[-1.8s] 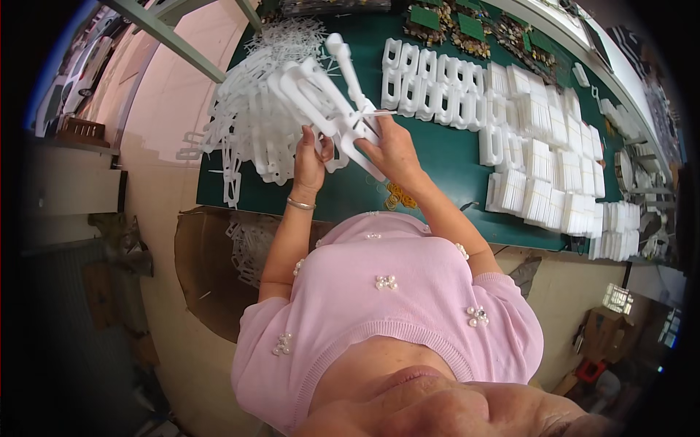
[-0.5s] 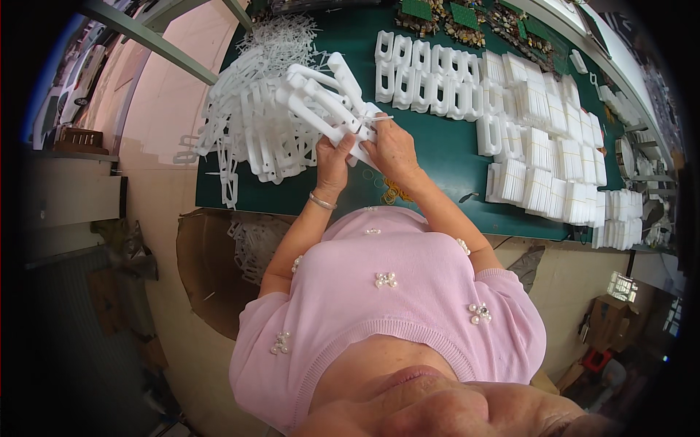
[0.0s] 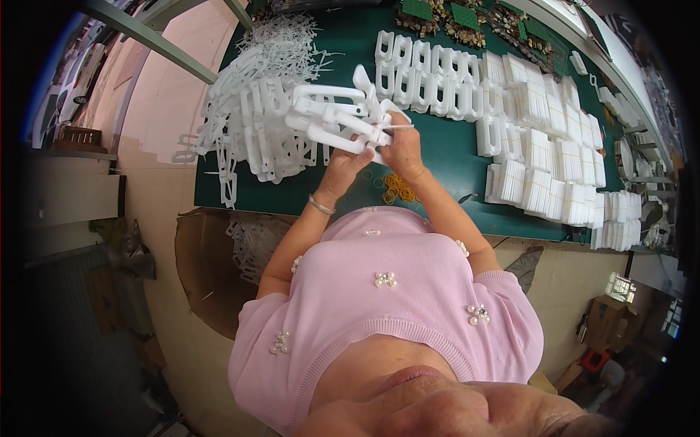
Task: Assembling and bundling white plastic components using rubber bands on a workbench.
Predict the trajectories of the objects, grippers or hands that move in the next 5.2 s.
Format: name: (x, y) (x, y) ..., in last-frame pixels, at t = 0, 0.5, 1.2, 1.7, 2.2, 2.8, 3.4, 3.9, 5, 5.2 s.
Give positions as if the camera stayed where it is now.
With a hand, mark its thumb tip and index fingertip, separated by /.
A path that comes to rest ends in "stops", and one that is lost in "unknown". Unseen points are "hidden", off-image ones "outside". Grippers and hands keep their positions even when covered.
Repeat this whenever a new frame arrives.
bunch of white plastic handles: (348, 116) (369, 134) (379, 140) (371, 155) (367, 139) (374, 127) (366, 120) (381, 119) (368, 100) (249, 71)
left hand: (372, 150)/(372, 127) (316, 110)/(351, 130) (355, 152)/(367, 149) (338, 149)/(373, 174) (353, 172)/(361, 162) (348, 160)/(347, 131) (343, 149)/(346, 125) (374, 143)/(361, 112) (338, 116)/(347, 101) (256, 87)/(262, 69)
right hand: (380, 135)/(382, 115) (398, 124)/(395, 116) (398, 129)/(396, 121) (390, 136)/(388, 130) (394, 133)/(383, 120) (401, 137)/(390, 119) (400, 123)/(399, 113) (400, 115)/(408, 114) (435, 167)/(455, 174) (481, 130)/(477, 125)

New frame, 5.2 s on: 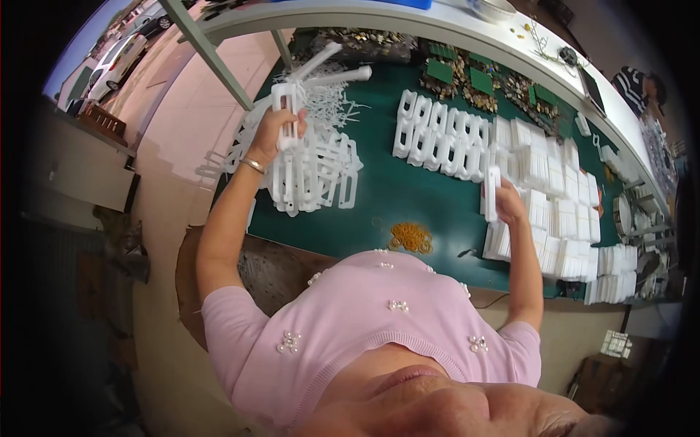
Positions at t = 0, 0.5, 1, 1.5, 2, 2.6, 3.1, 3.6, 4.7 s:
bunch of white plastic handles: (293, 104) (404, 154) (410, 169) (412, 170) (415, 176) (384, 166) (388, 175) (388, 177) (404, 193)
left hand: (297, 119)/(304, 104) (378, 177)/(389, 163) (381, 206)/(392, 193) (378, 202)/(397, 186) (378, 210)/(387, 194) (358, 159)/(374, 144) (372, 182)/(390, 165) (370, 178)/(384, 173) (362, 202)/(366, 198)
right hand: (483, 185)/(480, 181) (428, 135)/(427, 126) (434, 141)/(426, 136) (432, 141)/(427, 136) (420, 152)/(416, 147) (397, 147)/(386, 144) (398, 152)/(392, 151) (388, 166)/(379, 164) (401, 191)/(397, 184)

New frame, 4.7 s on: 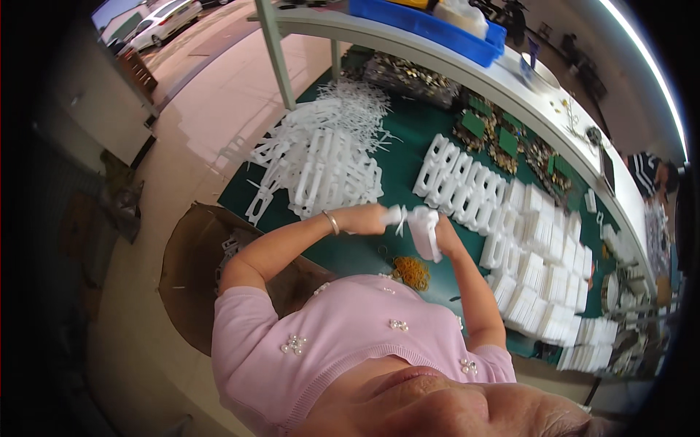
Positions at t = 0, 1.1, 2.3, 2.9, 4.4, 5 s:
bunch of white plastic handles: (419, 229) (527, 210) (420, 220) (417, 227) (426, 216) (403, 211)
left hand: (379, 228)/(383, 225) (281, 129)/(280, 120) (401, 219)/(409, 196) (409, 208)/(412, 200) (408, 190)/(406, 186) (408, 246)/(409, 246)
right hand: (416, 226)/(414, 219) (537, 205)/(528, 193) (426, 204)/(414, 200) (413, 215)/(409, 212) (420, 205)/(421, 195) (413, 219)/(411, 197)

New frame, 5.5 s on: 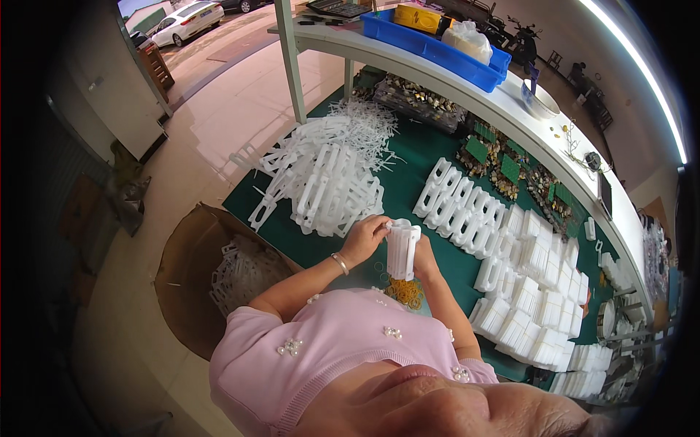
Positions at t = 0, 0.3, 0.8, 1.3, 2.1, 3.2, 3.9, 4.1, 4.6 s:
bunch of white plastic handles: (402, 249) (404, 250) (401, 250) (405, 260) (411, 259) (402, 249) (434, 261) (434, 258) (412, 262)
thin white plastic sprue: hidden (384, 240) (395, 233) (407, 226) (413, 226) (380, 259) (370, 191) (370, 116) hidden
left hand: (387, 231)/(391, 217) (385, 232)/(386, 229) (387, 224)/(386, 216) (384, 241)/(398, 227) (407, 232)/(409, 224) (382, 245)/(381, 244) (371, 200)/(373, 191) (382, 140)/(380, 126) (415, 234)/(414, 230)
right hand: (400, 235)/(397, 235) (403, 244)/(404, 234) (402, 233)/(396, 234) (404, 243)/(394, 245) (409, 241)/(401, 244) (411, 257)/(408, 232) (442, 248)/(433, 246) (441, 246)/(433, 244) (418, 244)/(410, 244)

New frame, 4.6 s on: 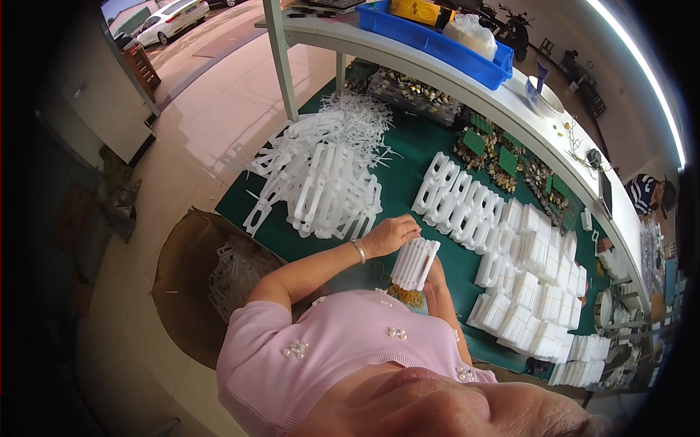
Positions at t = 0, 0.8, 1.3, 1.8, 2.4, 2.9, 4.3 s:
bunch of white plastic handles: (415, 263) (408, 247) (411, 248) (414, 257) (422, 259) (433, 267) (478, 269)
left hand: (417, 236)/(416, 231) (392, 251)/(393, 258) (393, 240)/(394, 242) (397, 247)/(387, 256) (422, 228)/(423, 225) (435, 262)/(425, 246) (474, 267)/(460, 267)
right hand: (419, 244)/(411, 244) (415, 252)/(411, 237) (412, 254)/(420, 235) (417, 261)/(425, 244) (425, 243)/(415, 240) (431, 258)/(431, 258) (462, 280)/(454, 280)

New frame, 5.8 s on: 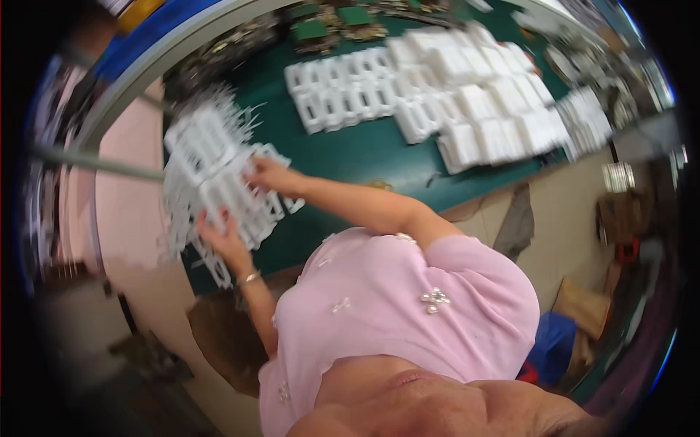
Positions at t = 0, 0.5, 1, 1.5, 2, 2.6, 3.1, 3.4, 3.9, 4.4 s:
molded set of white plastic handles: (219, 169) (267, 167) (271, 131) (318, 129) (281, 118) (268, 138) (271, 143) (274, 148) (276, 176) (283, 166)
molded set of white plastic handles: hidden (206, 210) (206, 210) (220, 189) (201, 157) (239, 159) (253, 160) (254, 171) (261, 213) (264, 200)
left hand: (230, 217)/(206, 212) (244, 182)/(256, 163) (192, 187)/(191, 189) (203, 163)/(201, 168) (218, 182)/(216, 178) (252, 183)/(249, 181) (269, 188)/(267, 177) (274, 192)/(271, 181) (218, 198)/(220, 166) (239, 185)/(252, 172)
right hand: (244, 178)/(244, 177) (295, 159)/(291, 160) (282, 146)/(278, 147) (321, 147)/(314, 143) (290, 139)/(283, 139) (286, 150)/(281, 150) (293, 151)/(293, 139) (300, 154)/(291, 151) (318, 155)/(310, 145) (298, 121)/(309, 119)

